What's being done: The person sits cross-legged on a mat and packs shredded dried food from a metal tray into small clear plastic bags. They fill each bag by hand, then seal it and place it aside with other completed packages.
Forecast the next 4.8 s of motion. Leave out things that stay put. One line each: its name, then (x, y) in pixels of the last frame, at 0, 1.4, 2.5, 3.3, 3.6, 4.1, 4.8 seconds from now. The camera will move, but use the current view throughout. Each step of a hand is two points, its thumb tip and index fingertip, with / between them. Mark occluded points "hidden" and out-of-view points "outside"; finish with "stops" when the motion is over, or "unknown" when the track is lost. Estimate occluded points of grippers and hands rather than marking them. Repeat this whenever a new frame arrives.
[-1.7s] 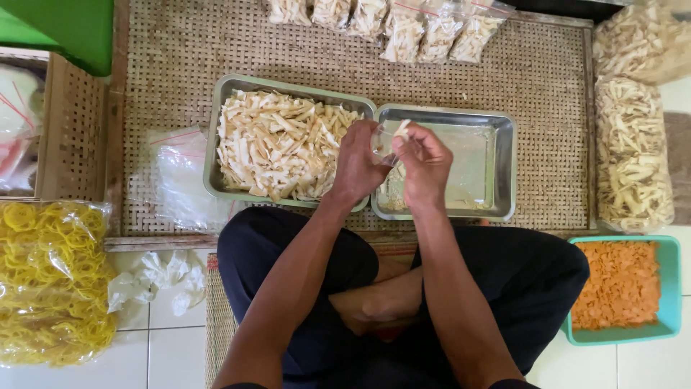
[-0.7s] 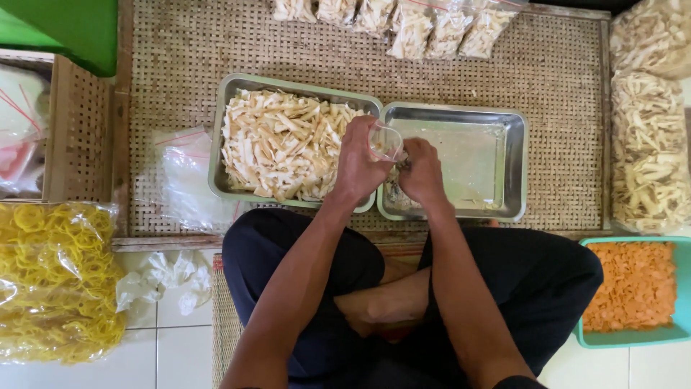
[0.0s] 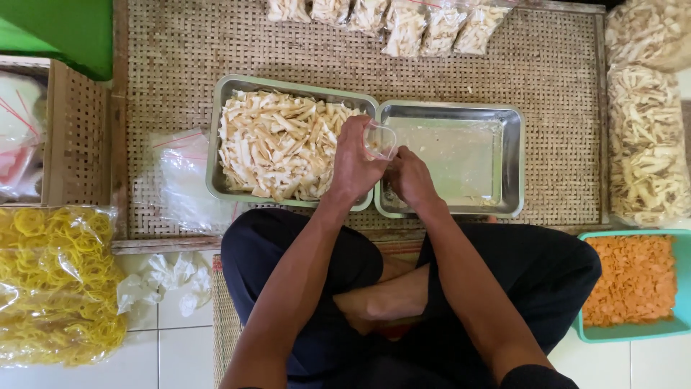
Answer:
small clear zip bag: (379, 142) (386, 147) (379, 165) (331, 108) (325, 105) (345, 113) (321, 98)
pale dried food strip: hidden hidden hidden (366, 145) (370, 148) (378, 99) hidden
left hand: (393, 149)/(375, 124) (401, 158)/(384, 130) (398, 169)/(372, 150) (359, 116)/(328, 91) (350, 111)/(322, 87) (365, 124)/(340, 93) (347, 101)/(318, 75)
right hand: (386, 171)/(388, 168) (396, 139)/(392, 135) (431, 208)/(434, 200) (368, 148)/(367, 142) (373, 148)/(370, 150) (396, 91)/(395, 84) (358, 149)/(355, 146)

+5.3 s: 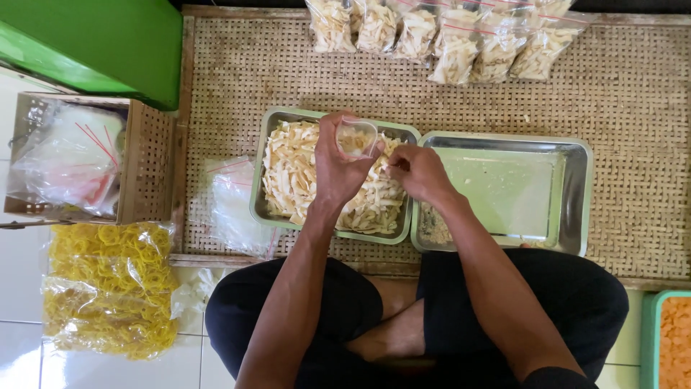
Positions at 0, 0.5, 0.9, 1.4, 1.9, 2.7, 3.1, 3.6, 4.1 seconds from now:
small clear zip bag: (356, 139) (363, 142) (369, 144) (378, 147) (352, 138) (381, 148) (361, 139) (355, 136) (363, 139)
left hand: (380, 143)/(353, 118) (385, 149)/(360, 122) (388, 154)/(365, 124) (394, 158)/(376, 126) (376, 141)/(348, 118) (397, 158)/(375, 127) (387, 149)/(362, 121) (378, 141)/(349, 116) (386, 146)/(359, 117)
right hand: (391, 171)/(388, 166) (390, 166)/(386, 166) (410, 148)/(405, 141) (417, 135)/(413, 129) (382, 188)/(386, 184) (420, 138)/(416, 125) (403, 175)/(402, 175) (387, 185)/(392, 185) (404, 169)/(403, 169)

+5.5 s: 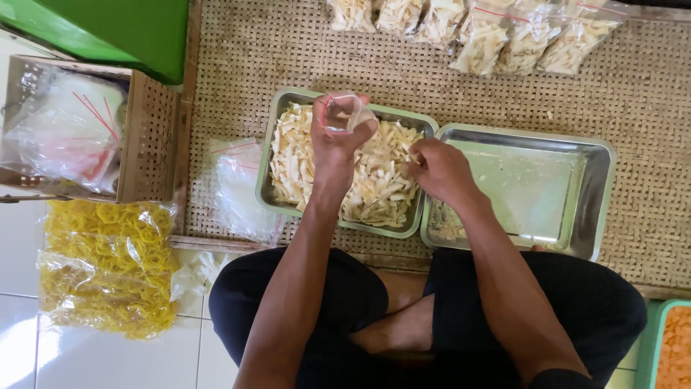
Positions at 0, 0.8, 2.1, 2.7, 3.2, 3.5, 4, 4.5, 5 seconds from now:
small clear zip bag: (345, 113) (405, 141) (397, 137) (395, 135) (384, 130) (383, 130) (383, 129) (386, 129) (400, 138)
left hand: (377, 122)/(346, 99) (411, 155)/(405, 123) (404, 149)/(395, 115) (404, 152)/(396, 112) (401, 142)/(389, 108) (399, 140)/(387, 108) (400, 140)/(387, 106) (399, 139)/(386, 107) (403, 155)/(397, 120)
right hand: (409, 164)/(410, 158) (429, 146)/(428, 139) (427, 166)/(429, 165) (425, 155)/(429, 156) (415, 177)/(419, 182) (409, 189)/(412, 174) (408, 175)/(405, 170) (415, 164)/(412, 164) (456, 125)/(459, 125)

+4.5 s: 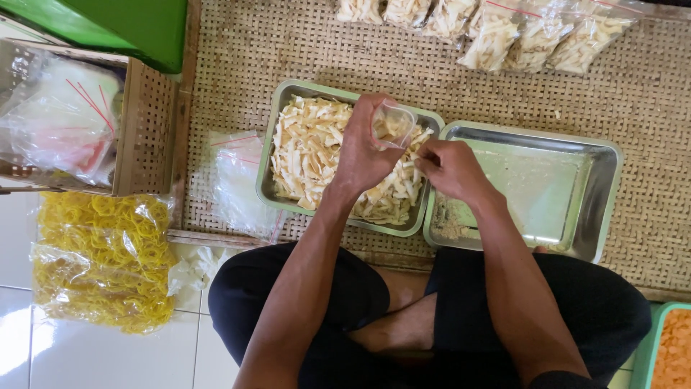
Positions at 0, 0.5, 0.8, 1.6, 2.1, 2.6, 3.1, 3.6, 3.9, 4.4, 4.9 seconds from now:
small clear zip bag: (393, 125) (407, 135) (412, 140) (363, 112) (401, 131) (411, 139) (419, 143) (427, 156) (429, 150) (381, 143) (375, 134)
pinch of pale dried food strips: hidden (457, 120) (428, 133) hidden hidden hidden hidden hidden hidden hidden hidden
left hand: (406, 136)/(393, 103) (409, 152)/(404, 116) (416, 158)/(416, 121) (391, 125)/(365, 94) (405, 146)/(398, 108) (417, 154)/(415, 119) (411, 161)/(418, 100) (400, 128)/(404, 118) (407, 146)/(399, 126) (351, 128)/(368, 125) (346, 125)/(348, 131)
right hand: (420, 161)/(416, 161) (464, 123)/(467, 123) (437, 138)/(437, 131) (406, 173)/(407, 172) (451, 129)/(452, 122) (432, 138)/(427, 123) (443, 143)/(440, 141) (456, 140)/(457, 139) (464, 145)/(471, 130) (401, 193)/(418, 182) (410, 184)/(418, 186)

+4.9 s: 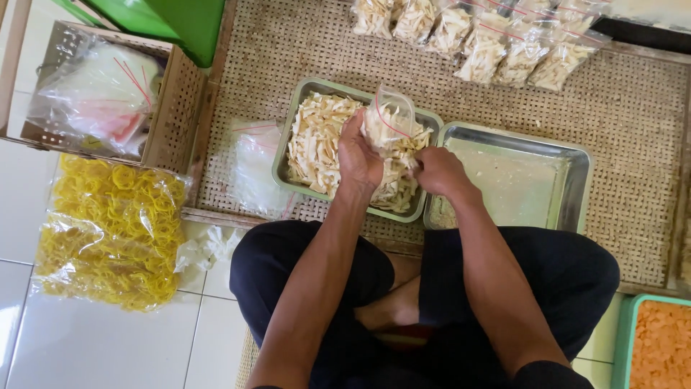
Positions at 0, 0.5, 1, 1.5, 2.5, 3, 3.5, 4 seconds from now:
small clear zip bag: (388, 120) (383, 117) (397, 123) (389, 115) (407, 119) (403, 123) (404, 118) (408, 117)
left hand: (362, 110)/(363, 117) (356, 109)/(357, 109) (365, 111)/(367, 105) (363, 104)/(366, 101) (380, 104)/(374, 96) (372, 104)/(374, 99) (367, 102)/(368, 96) (368, 101)/(368, 94)
right hand: (412, 174)/(419, 177) (418, 157)/(421, 169) (440, 110)/(433, 112) (431, 157)/(432, 156) (484, 103)/(490, 91) (437, 144)/(437, 141) (419, 168)/(435, 166) (445, 146)/(442, 145)

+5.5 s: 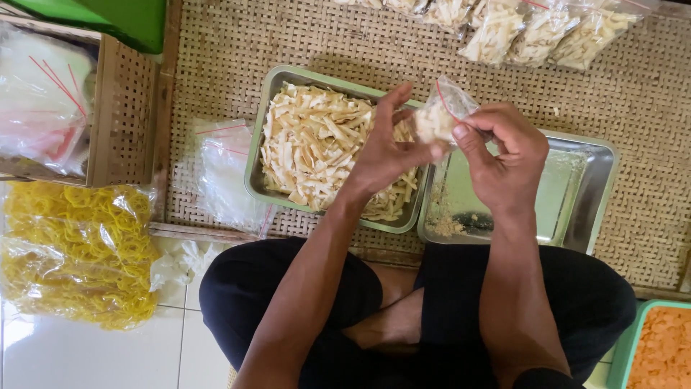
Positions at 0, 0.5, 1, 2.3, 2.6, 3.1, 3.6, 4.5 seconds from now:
small clear zip bag: (441, 116) (419, 126) (426, 120) (369, 95) (375, 96) (401, 110) (423, 134) (409, 113)
left hand: (448, 155)/(411, 83) (439, 156)/(418, 100) (442, 153)/(416, 97) (412, 118)/(365, 82) (402, 123)/(363, 80) (412, 130)/(391, 90) (416, 157)/(423, 114) (407, 139)/(398, 93)
right hand: (460, 122)/(461, 125) (421, 145)/(431, 139) (433, 136)/(445, 133) (401, 172)/(406, 167) (406, 167)/(404, 159) (453, 120)/(458, 113) (447, 127)/(440, 126) (413, 218)/(410, 218)

